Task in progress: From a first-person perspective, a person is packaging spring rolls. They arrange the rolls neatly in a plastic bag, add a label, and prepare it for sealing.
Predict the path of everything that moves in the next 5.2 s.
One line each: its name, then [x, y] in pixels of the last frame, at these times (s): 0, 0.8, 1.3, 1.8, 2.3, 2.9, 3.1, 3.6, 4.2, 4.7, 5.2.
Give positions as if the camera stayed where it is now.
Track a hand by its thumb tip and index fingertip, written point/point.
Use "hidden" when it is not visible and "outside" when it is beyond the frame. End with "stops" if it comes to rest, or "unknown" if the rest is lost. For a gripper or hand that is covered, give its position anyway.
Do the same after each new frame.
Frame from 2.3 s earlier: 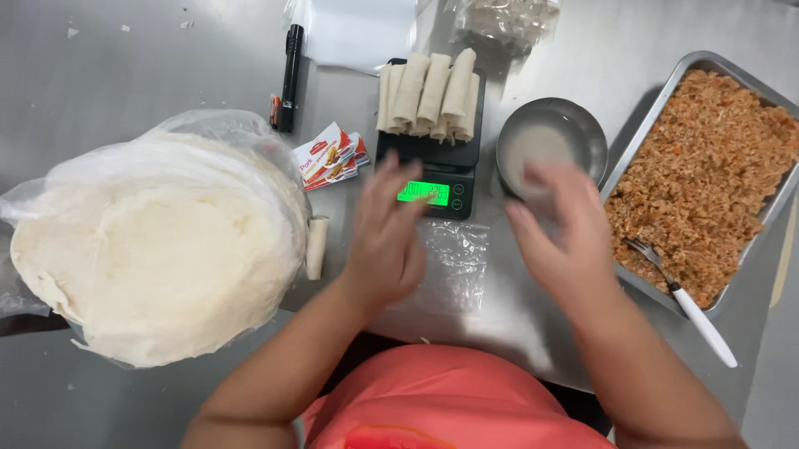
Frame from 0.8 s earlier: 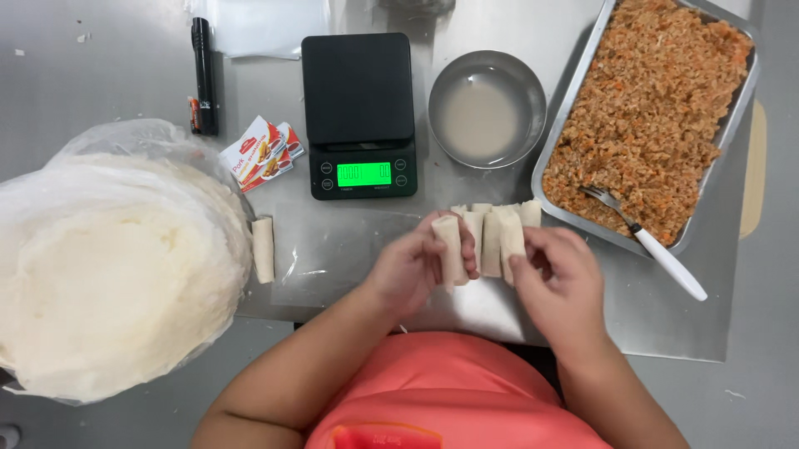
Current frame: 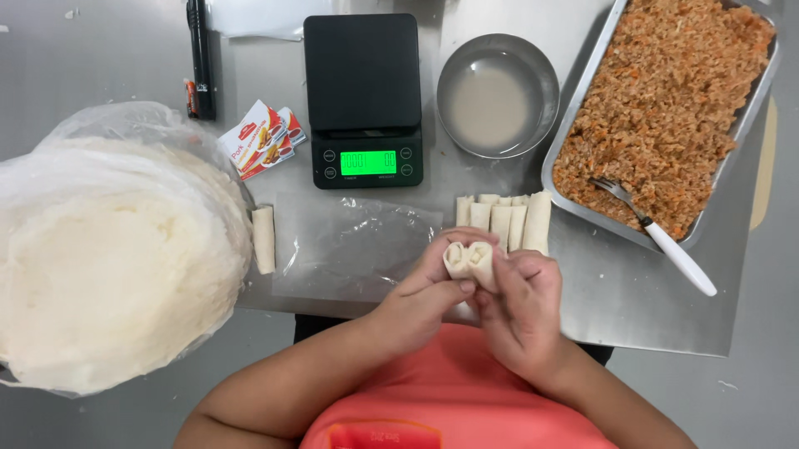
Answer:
clear plastic bag: [360, 247] [360, 247] [360, 247] [360, 247] [360, 247] [360, 247] [360, 265] [416, 282] [432, 271] [437, 281] [399, 293]
bundle of spring rolls: [469, 262] [497, 264] [466, 304] [486, 298] [476, 290] [482, 289] [503, 296] [512, 298] [480, 295] [465, 267] [453, 258]
left hand: [470, 291]/[487, 253] [482, 226]/[464, 229] [450, 283]/[450, 271] [451, 239]/[482, 215] [458, 278]/[462, 255] [458, 312]/[442, 289] [409, 316]/[400, 308] [462, 315]/[451, 323] [474, 315]/[467, 311] [488, 329]/[473, 313] [489, 269]/[485, 273]
right hand: [490, 299]/[502, 260] [497, 285]/[504, 252] [469, 328]/[474, 301] [482, 324]/[489, 281] [471, 327]/[475, 286] [479, 320]/[491, 268] [497, 328]/[526, 275] [509, 334]/[521, 283] [468, 349]/[478, 287] [476, 307]/[491, 265] [456, 330]/[462, 311]

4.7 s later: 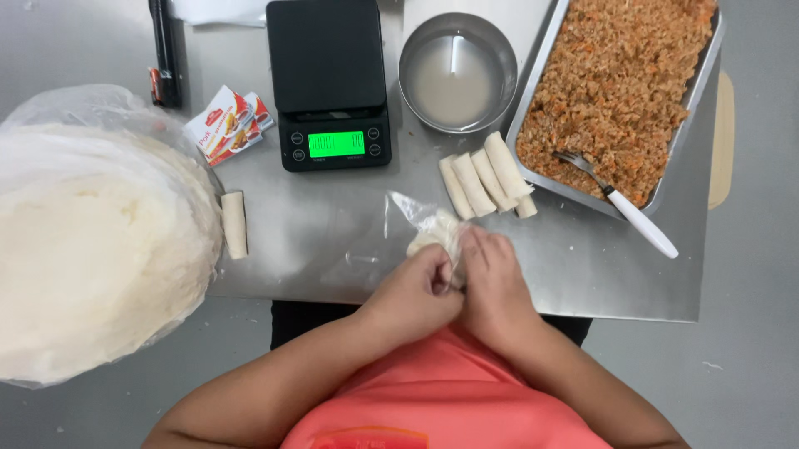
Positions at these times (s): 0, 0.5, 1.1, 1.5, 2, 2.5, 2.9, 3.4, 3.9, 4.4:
clear plastic bag: [399, 243] [366, 262] [399, 204] [387, 233] [412, 225] [377, 216] [416, 251] [409, 247] [367, 236] [354, 233]
bundle of spring rolls: [437, 243] [426, 235] [414, 227] [402, 230] [399, 218] [370, 209] [361, 211] [346, 214] [328, 218] [328, 229]
pair of spring rolls: [506, 166] [506, 166] [506, 166] [506, 166] [506, 166] [506, 166] [506, 166] [506, 166] [506, 166] [491, 174]
left hand: [461, 301]/[445, 286] [461, 246]/[458, 250] [433, 277]/[410, 270] [476, 293]/[447, 271] [425, 284]/[418, 283] [409, 258]/[404, 256] [403, 248]/[392, 250] [424, 278]/[407, 214] [415, 282]/[381, 208] [392, 235]/[400, 198]
right hand: [450, 283]/[462, 239] [431, 305]/[437, 288] [433, 279]/[434, 230] [431, 258]/[432, 210] [423, 236]/[415, 197] [394, 276]/[386, 226] [400, 290]/[397, 231] [386, 289]/[378, 234] [388, 309]/[375, 286] [489, 203]/[518, 175]

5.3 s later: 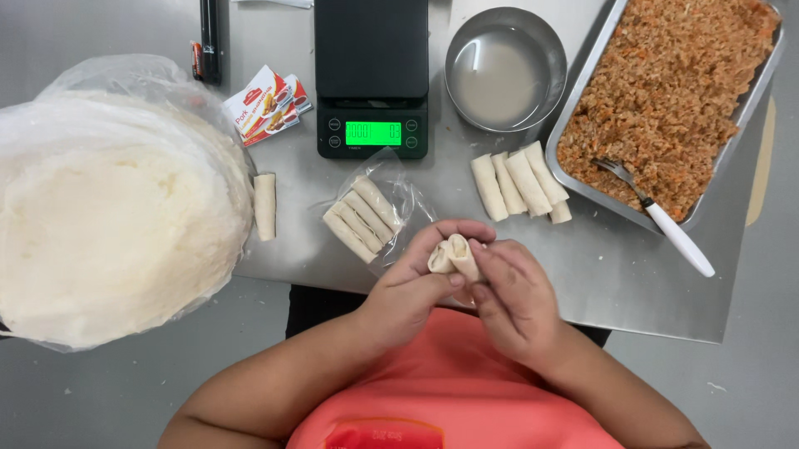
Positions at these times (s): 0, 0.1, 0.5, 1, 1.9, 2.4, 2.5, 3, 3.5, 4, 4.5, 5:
clear plastic bag: [390, 222] [390, 222] [390, 222] [390, 222] [411, 231] [412, 232] [411, 232] [419, 238] [399, 249] [402, 244] [407, 243] [390, 244]
bundle of spring rolls: [362, 218] [362, 218] [362, 218] [362, 218] [388, 218] [385, 218] [375, 211] [391, 215] [369, 242] [370, 234] [380, 232] [369, 226]
pair of spring rolls: [453, 258] [458, 259] [499, 286] [518, 285] [444, 224] [441, 222] [441, 222] [438, 200] [406, 214] [410, 214] [421, 213] [403, 202]
left hand: [463, 288]/[480, 229] [473, 291]/[480, 225] [478, 314]/[498, 244] [491, 309]/[494, 269] [408, 245]/[393, 201] [405, 254]/[409, 206] [423, 283]/[435, 228] [440, 243]/[438, 242] [410, 333]/[424, 325] [435, 323]/[449, 263] [443, 278]/[441, 271] [412, 317]/[398, 301]
right hand: [474, 296]/[469, 251] [446, 329]/[483, 247] [507, 323]/[510, 265] [520, 315]/[532, 282] [441, 258]/[456, 240] [486, 263]/[512, 234] [473, 269]/[479, 231] [471, 308]/[478, 309] [411, 259]/[408, 239] [459, 290]/[463, 280] [454, 281]/[463, 249] [399, 252]/[410, 218]

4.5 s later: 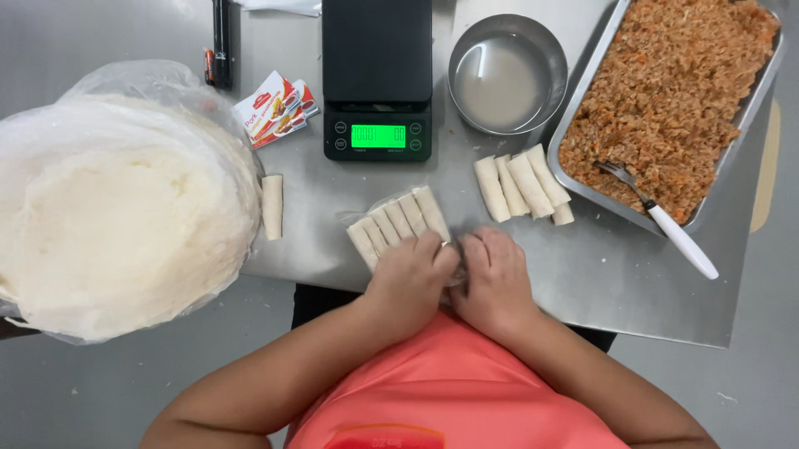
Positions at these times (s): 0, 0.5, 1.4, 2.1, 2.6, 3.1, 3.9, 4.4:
clear plastic bag: [409, 243] [393, 243] [405, 249] stops
pair of spring rolls: [423, 215] [405, 203] stops
spring roll: hidden hidden [453, 219] [439, 232] [451, 239] [458, 244] [490, 280] [499, 286]
spring roll: [492, 190] [492, 190] [492, 190] [498, 237] [494, 259] [483, 245] [493, 261] [502, 268]
left hand: [446, 279]/[444, 271] [414, 315]/[400, 299] [463, 227]/[474, 208] [449, 252]/[458, 218] [471, 261]/[483, 227] [470, 267]/[475, 234] [485, 297]/[477, 237] [519, 324]/[513, 241]
right hand: [457, 282]/[465, 249] [401, 252]/[413, 219] [471, 244]/[466, 224] [516, 250]/[511, 221] [517, 269]/[505, 237] [492, 267]/[499, 227] [513, 299]/[518, 251] [496, 304]/[515, 262]

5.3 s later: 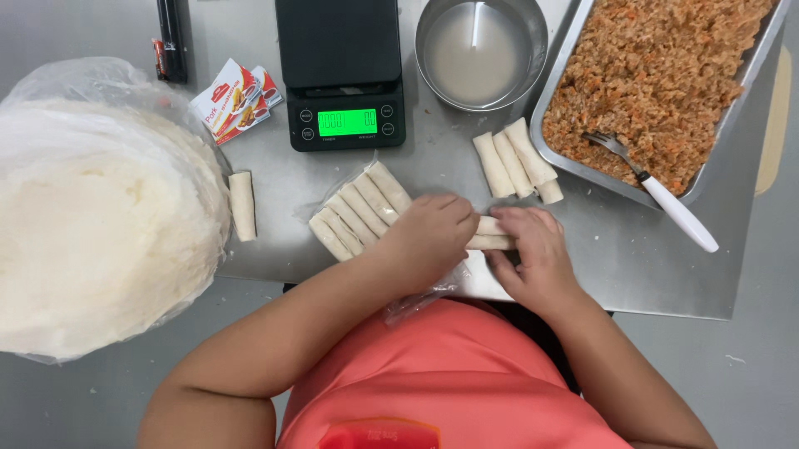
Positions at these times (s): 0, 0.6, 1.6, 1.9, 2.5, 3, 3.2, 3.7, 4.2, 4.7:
clear plastic bag: [381, 237] [381, 237] [381, 237] [381, 237] [381, 237] [381, 237] [381, 237] [381, 237] [392, 244] [431, 227]
bundle of spring rolls: [348, 224] [348, 224] [348, 224] [348, 224] [348, 224] [348, 224] [348, 224] [348, 224] [348, 224] [399, 230]
pair of spring rolls: [383, 193] [383, 193] [383, 193] [383, 193] [383, 193] [383, 193] [383, 193] [383, 193] [383, 193] [406, 188]
spring roll: [491, 242] [513, 264] [499, 258] [487, 265] [516, 261] [491, 279] [485, 275] [483, 278] [490, 360] [466, 248]
spring roll: [492, 226] [512, 248] [503, 244] [488, 250] [522, 247] [493, 264] [487, 261] [486, 264] [486, 342] [473, 234]
spring roll: [493, 165] [493, 165] [495, 167] [500, 203] [525, 231] [493, 248] [493, 246] [491, 251] [478, 329] [479, 222]
spring roll: [513, 165] [513, 165] [513, 165] [513, 165] [519, 173] [516, 200] [506, 215] [490, 236] [470, 313] [485, 209]
left hand: [463, 264]/[469, 233] [516, 284]/[527, 239] [493, 217]/[492, 202] [484, 212]/[478, 197] [493, 177]/[511, 157] [490, 209]/[487, 197] [485, 232]/[481, 222] [465, 307]/[478, 243] [425, 311]/[410, 318] [435, 290]/[424, 295]
right hand: [483, 257]/[496, 233] [502, 286]/[509, 248] [499, 275]/[509, 239] [486, 281]/[493, 247] [515, 276]/[535, 237] [488, 294]/[495, 253] [481, 282]/[496, 246] [481, 289]/[502, 236] [495, 374]/[476, 291] [466, 263]/[537, 210]

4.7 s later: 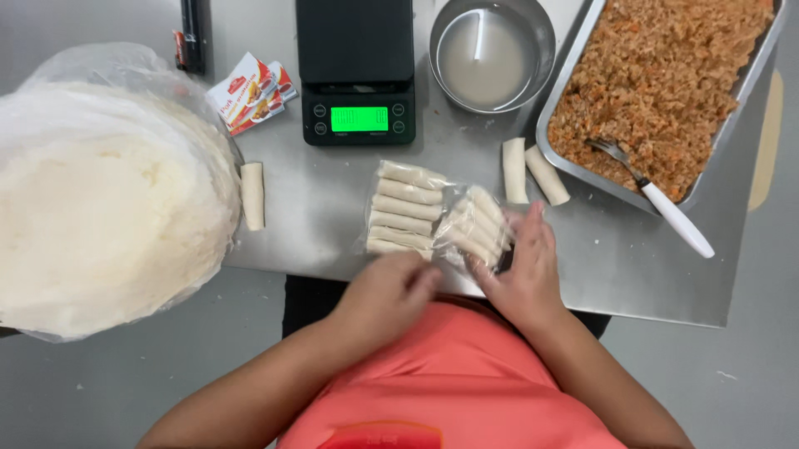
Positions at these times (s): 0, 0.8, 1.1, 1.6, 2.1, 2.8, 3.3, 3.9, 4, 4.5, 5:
clear plastic bag: [434, 222] [406, 226] [401, 222] [404, 217] [404, 217] [404, 217] [404, 217] [410, 219] stops
bundle of spring rolls: [402, 224] [379, 206] [369, 202] [372, 209] stops
spring roll: [467, 244] [415, 278] [422, 284] hidden hidden hidden hidden hidden hidden hidden hidden
spring roll: [474, 231] [420, 263] [429, 272] hidden hidden hidden hidden hidden hidden hidden hidden
spring roll: [481, 218] [423, 248] [436, 258] hidden hidden hidden hidden hidden hidden hidden hidden
spring roll: [487, 206] [427, 233] [440, 243] hidden hidden hidden hidden hidden hidden hidden hidden
spring roll: [514, 171] [514, 171] [514, 171] [436, 217] [432, 249] [471, 289] [494, 272] [518, 257] [518, 274] [489, 260] [530, 300]
spring roll: [547, 175] [547, 175] [547, 175] [547, 175] [505, 211] [476, 270] [508, 271] [528, 243] [526, 260] [500, 252] [540, 290]
left hand: [436, 283]/[425, 290] [391, 236]/[381, 190] [428, 273]/[445, 233] [450, 238]/[448, 205] [441, 272]/[457, 231] [466, 308]/[463, 266] [509, 303]/[515, 230] [485, 299]/[479, 239] [456, 298]/[459, 264] [467, 279]/[471, 236] [514, 293]/[527, 273]
right hand: [467, 259]/[537, 208] [456, 274]/[451, 240] [459, 281]/[450, 240] [447, 265]/[448, 228] [509, 238]/[530, 225] [483, 316]/[486, 259] [501, 313]/[486, 290] [516, 276]/[534, 246] [519, 293]/[526, 260] [480, 282]/[504, 257] [542, 292]/[520, 285]

